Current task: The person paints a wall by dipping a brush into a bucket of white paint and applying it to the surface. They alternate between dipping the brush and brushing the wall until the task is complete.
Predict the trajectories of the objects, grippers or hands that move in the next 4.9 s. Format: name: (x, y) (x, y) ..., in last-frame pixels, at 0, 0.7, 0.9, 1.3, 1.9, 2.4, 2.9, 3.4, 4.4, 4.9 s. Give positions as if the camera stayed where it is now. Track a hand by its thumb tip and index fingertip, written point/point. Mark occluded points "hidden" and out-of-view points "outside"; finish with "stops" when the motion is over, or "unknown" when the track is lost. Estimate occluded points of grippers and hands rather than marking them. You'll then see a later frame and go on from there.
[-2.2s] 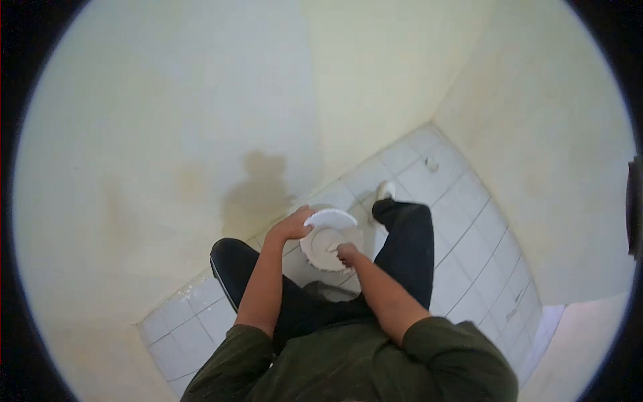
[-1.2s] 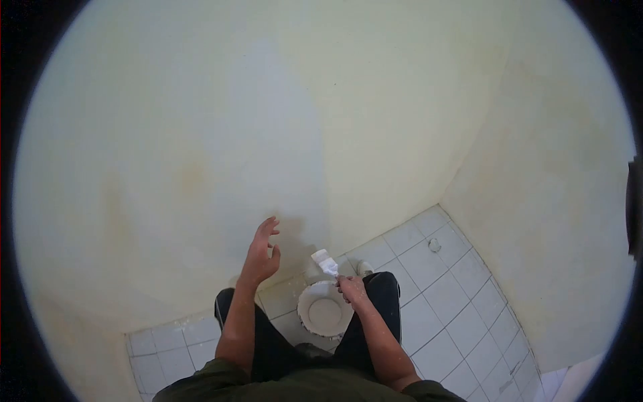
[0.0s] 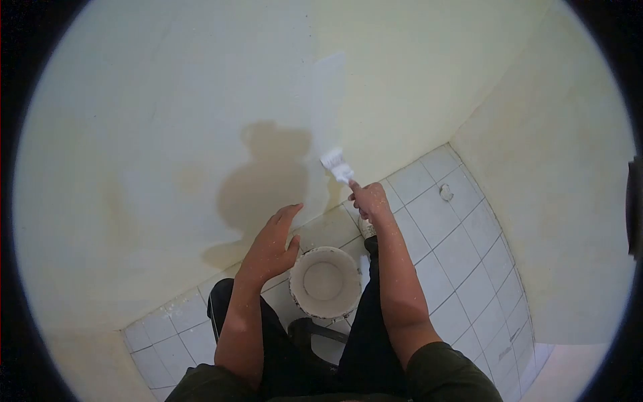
paintbrush coated in white paint: (341, 170) (339, 79) (336, 146) (343, 164) (332, 153) (331, 162) outside (332, 166) (336, 148) (339, 188)
left hand: (297, 238)/(300, 207) (288, 232)/(291, 203) (290, 233)/(294, 205) (297, 234)/(303, 207) (294, 238)/(300, 212) (293, 239)/(300, 212) (281, 235)/(288, 211) (290, 239)/(297, 215) (299, 240)/(309, 218) (301, 238)/(311, 217)
right hand: (350, 181)/(352, 201) (352, 107)/(346, 136) (342, 165)/(340, 186) (352, 172)/(352, 189) (338, 172)/(339, 194) (338, 167)/(341, 186) (360, 29)/(352, 76) (340, 182)/(344, 203) (345, 164)/(343, 185) (342, 194)/(345, 206)

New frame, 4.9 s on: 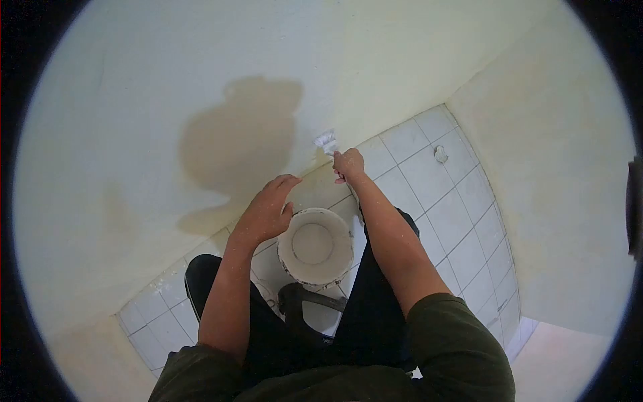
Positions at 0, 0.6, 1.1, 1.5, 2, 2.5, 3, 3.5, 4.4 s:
paintbrush coated in white paint: (330, 146) outside (323, 93) (323, 135) (328, 169) (329, 119) hidden (330, 14) (326, 155)
right hand: (332, 152)/(336, 165) (388, 30)/(374, 67) (324, 112)/(317, 127) (326, 150)/(321, 159) (330, 172)/(331, 179) (345, 131)/(341, 146) outside (337, 48)/(324, 78) (330, 166)/(328, 178)

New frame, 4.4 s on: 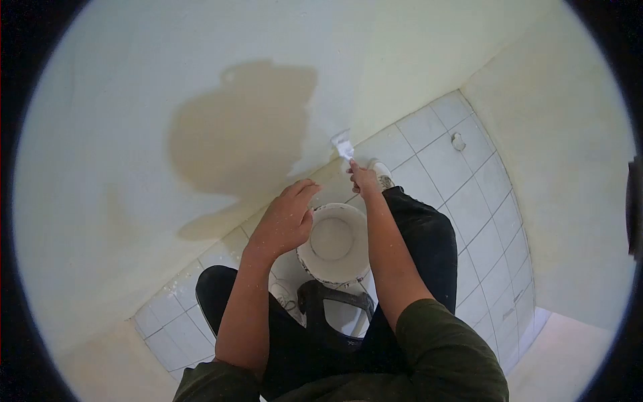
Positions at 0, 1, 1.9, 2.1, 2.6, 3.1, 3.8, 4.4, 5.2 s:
paintbrush coated in white paint: (345, 148) (356, 54) hidden outside (370, 41) (360, 99) (348, 133) (357, 123) hidden
left hand: (308, 213)/(318, 189) (297, 218)/(307, 190) (292, 216)/(302, 189) (291, 216)/(302, 190) (298, 219)/(309, 192) (305, 216)/(316, 192) (304, 212)/(315, 189) (298, 212)/(309, 188) (299, 213)/(310, 189)
right hand: (350, 159)/(348, 173) (383, 86)/(359, 103) outside (398, 18)/outside (392, 103)/(391, 65) (378, 136)/(375, 111) (363, 152)/(363, 146) (366, 132)/(356, 139) unknown

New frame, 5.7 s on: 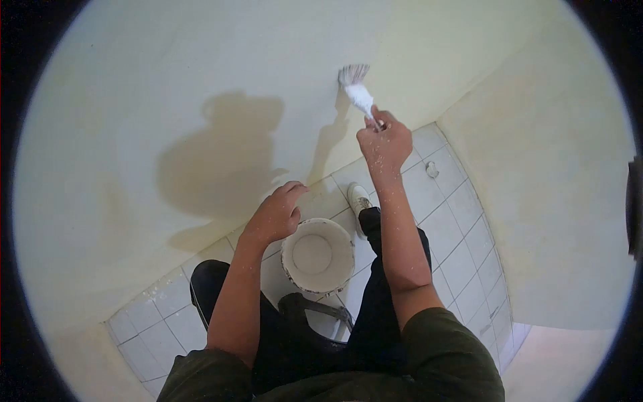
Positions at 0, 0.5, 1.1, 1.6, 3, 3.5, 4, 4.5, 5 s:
paintbrush coated in white paint: (359, 94) (332, 153) (328, 248) (313, 244) (307, 249) (304, 249) (302, 245) (310, 254) (338, 175)
right hand: (370, 126)/(375, 110) (341, 170)/(345, 165) (341, 236)/(345, 238) (312, 253)/(318, 251) (318, 252)/(317, 253) (298, 252)/(299, 253) (301, 249)/(304, 250) (318, 261)/(319, 264) (344, 186)/(344, 194)

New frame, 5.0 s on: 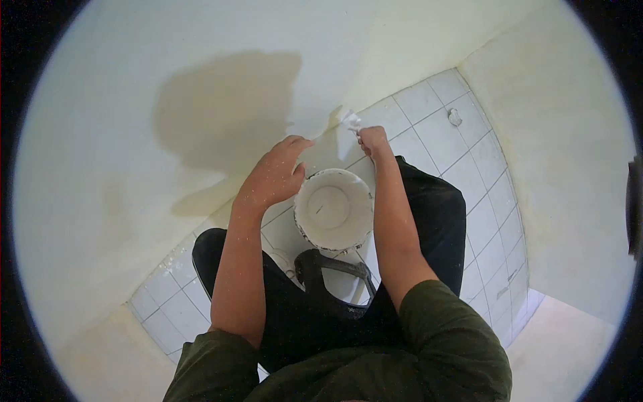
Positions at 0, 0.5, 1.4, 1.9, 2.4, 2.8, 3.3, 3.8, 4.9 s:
paintbrush coated in white paint: (352, 121) (351, 113) (343, 132) (361, 97) (348, 105) (331, 132) (363, 75) (353, 87) (347, 106)
left hand: (301, 166)/(309, 146) (302, 172)/(309, 152) (307, 176)/(315, 158) (316, 176)/(325, 157) unknown
right hand: (359, 133)/(359, 141) (359, 116)/(356, 127) (341, 136)/(344, 142) (368, 105)/(363, 115) (355, 112)/(350, 121) (332, 136)/(336, 145) (374, 89)/(372, 101) (359, 100)/(354, 105) (355, 115)/(353, 122)

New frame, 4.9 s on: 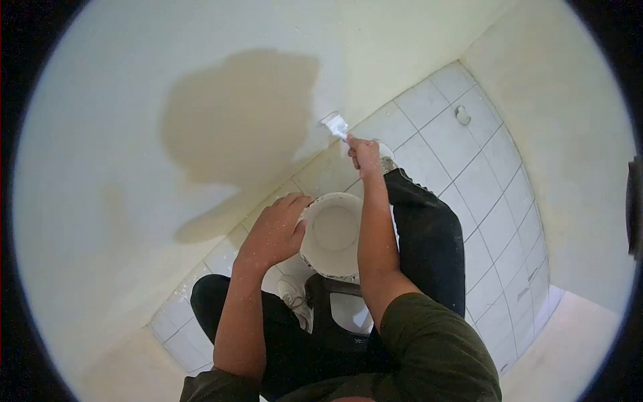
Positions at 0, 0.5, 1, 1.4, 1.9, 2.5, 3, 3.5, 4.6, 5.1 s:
paintbrush coated in white paint: (338, 127) (334, 44) (339, 103) (342, 129) (330, 95) outside (338, 131) (352, 196) (357, 243) (371, 216)
left hand: (304, 225)/(310, 200) (298, 223)/(306, 197) (305, 223)/(312, 200) (306, 223)/(313, 199) (293, 228)/(300, 202) (276, 229)/(281, 203) (278, 227)/(285, 201) (276, 226)/(281, 201) (295, 225)/(302, 201) (283, 234)/(289, 211)
right hand: (348, 136)/(346, 144) (356, 71)/(344, 90) (346, 118)/(341, 125) (349, 139)/(348, 148) (344, 101)/(354, 116) outside/(313, 10) (343, 142)/(340, 157) (365, 204)/(367, 205) (362, 257)/(363, 262) (373, 225)/(380, 225)

